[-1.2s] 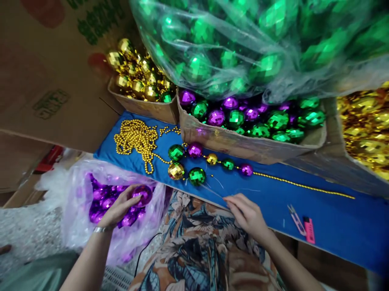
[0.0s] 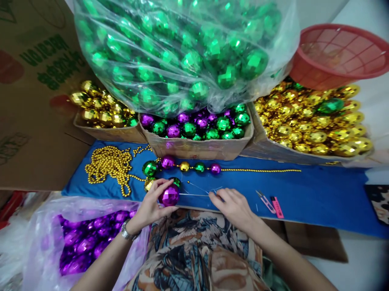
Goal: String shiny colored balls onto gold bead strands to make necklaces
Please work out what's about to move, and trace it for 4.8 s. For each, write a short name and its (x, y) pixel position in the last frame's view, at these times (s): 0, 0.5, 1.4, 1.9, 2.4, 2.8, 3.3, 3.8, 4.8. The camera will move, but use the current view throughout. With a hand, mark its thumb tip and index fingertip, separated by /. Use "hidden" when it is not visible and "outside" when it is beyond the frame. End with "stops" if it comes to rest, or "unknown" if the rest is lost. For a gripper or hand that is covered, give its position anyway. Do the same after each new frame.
long threading needle with clear line: (196, 195) (198, 197) (199, 198) (199, 199) (203, 189) (201, 186) (204, 190) (204, 185) (204, 194)
large purple faceted ball: (170, 196) (183, 189) (184, 189) (185, 189) (170, 178) (175, 182) (189, 197) (180, 182) (178, 174)
left hand: (176, 206)/(173, 180) (184, 197)/(178, 178) (185, 199)/(178, 178) (186, 198)/(179, 177) (179, 186)/(167, 166) (181, 188)/(175, 168) (192, 207)/(195, 182) (186, 189)/(184, 172) (166, 169)/(177, 164)
right hand: (217, 197)/(210, 195) (206, 202)/(202, 200) (207, 203)/(201, 201) (206, 203)/(200, 203) (218, 198)/(211, 195) (225, 193)/(218, 190) (215, 190)/(212, 191) (227, 186)/(222, 186) (220, 205)/(213, 203)

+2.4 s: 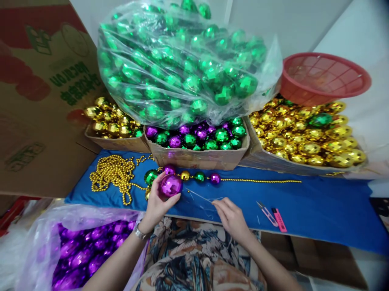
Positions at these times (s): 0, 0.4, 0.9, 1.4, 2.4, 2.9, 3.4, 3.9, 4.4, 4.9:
long threading needle with clear line: (202, 197) (200, 195) (203, 198) (203, 194) (203, 203) (206, 208) (203, 206) (197, 197) (192, 193) (197, 195)
large purple faceted ball: (171, 186) (176, 190) (189, 206) (180, 191) (179, 183) (196, 199) (203, 201) (198, 198) (193, 194) (198, 196)
left hand: (179, 194)/(168, 174) (180, 196)/(175, 177) (191, 215)/(195, 190) (186, 197)/(184, 180) (167, 177)/(177, 172) (187, 198)/(190, 183) (143, 159)/(142, 160) (144, 156)/(144, 158) (175, 176)/(176, 175) (189, 187)/(187, 185)
right hand: (217, 207)/(210, 204) (223, 201)/(216, 198) (214, 199)/(211, 200) (225, 195)/(221, 195) (218, 214)/(212, 212) (212, 212)/(207, 212) (215, 211)/(211, 214) (210, 208)/(206, 210) (206, 204)/(203, 206) (208, 203)/(205, 201)

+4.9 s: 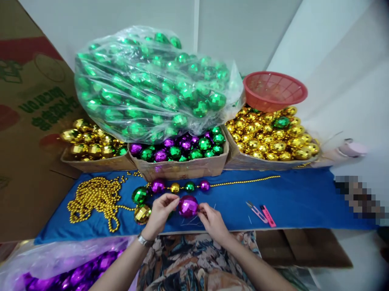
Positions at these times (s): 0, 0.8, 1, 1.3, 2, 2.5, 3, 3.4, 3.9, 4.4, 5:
long threading needle with clear line: (188, 206) (204, 185) (247, 172) (333, 164) (274, 175) (256, 180) (234, 186) (230, 188) (213, 204) stops
large purple faceted ball: (188, 207) (202, 216) (199, 208) (182, 201) stops
gold faceted ball: hidden hidden hidden hidden hidden (248, 157) (195, 173) (189, 180) (193, 189) (193, 191) (191, 192)
left hand: (179, 199)/(178, 198) (208, 222)/(210, 203) (204, 219)/(208, 206) (185, 209)/(192, 198) (263, 147)/(268, 139) (249, 151)/(249, 145) (195, 170)/(195, 162) (187, 177)/(188, 168) (192, 187)/(193, 180) (193, 191)/(192, 180) (193, 196)/(191, 180)
right hand: (200, 212)/(197, 211) (208, 202)/(205, 207) (241, 189)/(235, 189) (311, 173)/(302, 171) (274, 188)/(262, 185) (268, 202)/(259, 193) (251, 208)/(243, 199) (246, 208)/(238, 200) (236, 219)/(226, 213) stops

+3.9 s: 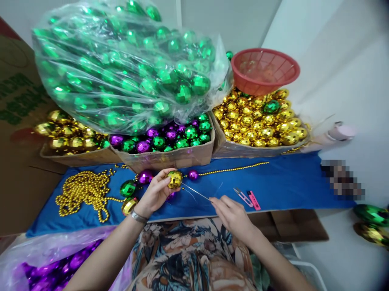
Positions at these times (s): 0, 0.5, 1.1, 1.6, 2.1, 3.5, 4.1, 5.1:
long threading needle with clear line: (196, 192) (196, 193) (196, 193) (195, 197) (195, 194) (174, 192) (186, 196) (190, 181)
gold faceted ball: (174, 179) (174, 181) (172, 182) (179, 189) (182, 186) (179, 197) (186, 195) (191, 199)
left hand: (172, 177)/(175, 170) (172, 182)/(175, 170) (172, 186)/(173, 171) (184, 200)/(180, 178) (166, 191)/(165, 175) (155, 183)/(157, 177) (175, 189)/(175, 188) (184, 190)/(186, 178)
right hand: (217, 206)/(209, 200) (217, 206)/(210, 201) (218, 206)/(211, 202) (211, 205)/(204, 201) (206, 204)/(199, 200) (193, 205)/(188, 205) (196, 199)/(192, 199) (197, 194)/(192, 195)

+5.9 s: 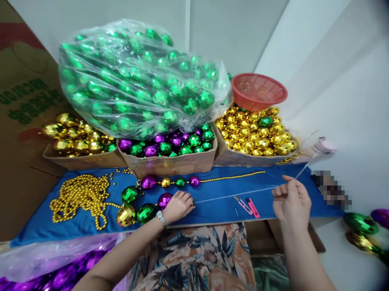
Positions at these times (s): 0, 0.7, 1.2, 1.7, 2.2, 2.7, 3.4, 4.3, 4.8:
long threading needle with clear line: (301, 171) (263, 167) (208, 178) (198, 187) (202, 190) (200, 196) (199, 193) (176, 196) (179, 193)
gold faceted ball: (188, 198) (181, 194) stops
medium green faceted ball: hidden hidden (171, 145) (178, 175) (179, 181) (187, 187) (204, 197) (183, 200) (185, 196)
left hand: (195, 207)/(193, 203) (185, 164)/(185, 158) (180, 149)/(175, 136) (184, 185)/(180, 165) (185, 192)/(185, 170) (194, 198)/(187, 174) (124, 157)/(129, 161) (132, 171)/(135, 171) (160, 181)/(162, 178)
right hand: (291, 179)/(285, 178) (257, 180)/(248, 179) (220, 196)/(212, 193) (217, 202)/(209, 197) (220, 200)/(214, 195) (209, 204)/(203, 202) (213, 205)/(211, 211) (193, 207)/(189, 209) (196, 204)/(191, 206)

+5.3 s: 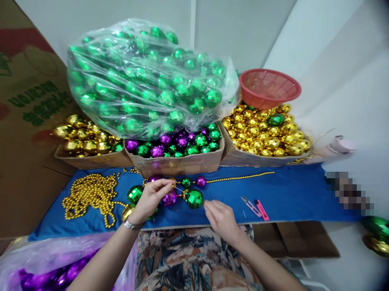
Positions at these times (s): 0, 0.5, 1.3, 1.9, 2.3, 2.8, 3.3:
long threading needle with clear line: (187, 195) (189, 195) (197, 201) (223, 184) (244, 171) (307, 173) (309, 176)
large purple faceted ball: (170, 197) (170, 197) (170, 197) (170, 197) (170, 197) (170, 197) (173, 209)
gold faceted ball: (185, 194) (185, 194) (185, 194) (185, 194) (185, 194) (185, 194) (192, 204)
medium green faceted ball: (194, 199) (195, 199) (196, 201) (208, 203) stops
left hand: (173, 186)/(175, 183) (175, 185)/(176, 183) (190, 195)/(190, 196) (208, 210)/(210, 195) (222, 214)/(221, 191) (213, 209)/(211, 199) (172, 218)/(171, 198)
right hand: (207, 206)/(202, 208) (209, 207)/(204, 209) (206, 206)/(203, 207) (213, 202)/(207, 199) (238, 192)/(232, 191) (296, 180)/(289, 179) (299, 185)/(291, 184)

